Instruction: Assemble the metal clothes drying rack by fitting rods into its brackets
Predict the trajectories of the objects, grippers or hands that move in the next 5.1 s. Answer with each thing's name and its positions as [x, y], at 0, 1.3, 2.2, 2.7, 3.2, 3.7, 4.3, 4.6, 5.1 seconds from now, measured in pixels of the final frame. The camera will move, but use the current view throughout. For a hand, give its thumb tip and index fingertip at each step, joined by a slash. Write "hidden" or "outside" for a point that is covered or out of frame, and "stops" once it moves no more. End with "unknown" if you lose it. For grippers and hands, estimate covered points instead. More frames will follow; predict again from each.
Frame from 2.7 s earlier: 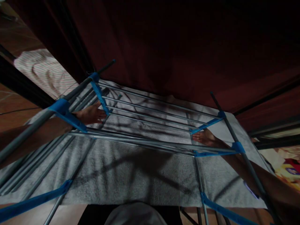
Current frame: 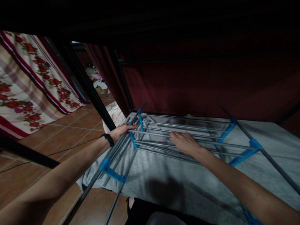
right hand: [172, 139]/[172, 139] [172, 140]/[173, 140] [172, 139]/[173, 140] [171, 139]/[169, 135] [183, 154]/[177, 146] [189, 149]/[186, 145] [166, 147]/[161, 143] [163, 145]/[159, 144] [162, 143]/[158, 142]

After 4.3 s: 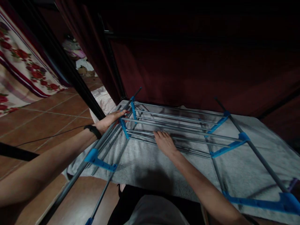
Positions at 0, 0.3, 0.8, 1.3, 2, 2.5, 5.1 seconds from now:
left hand: [126, 112]/[129, 112] [127, 112]/[130, 112] [127, 112]/[130, 112] [127, 112]/[130, 112] [127, 111]/[130, 112] [127, 111]/[130, 112] [120, 103]/[127, 109]
right hand: [158, 138]/[154, 133] [155, 135]/[151, 135] [155, 134]/[151, 133] [155, 135]/[150, 132] [153, 134]/[150, 133] [151, 134]/[149, 132] unknown

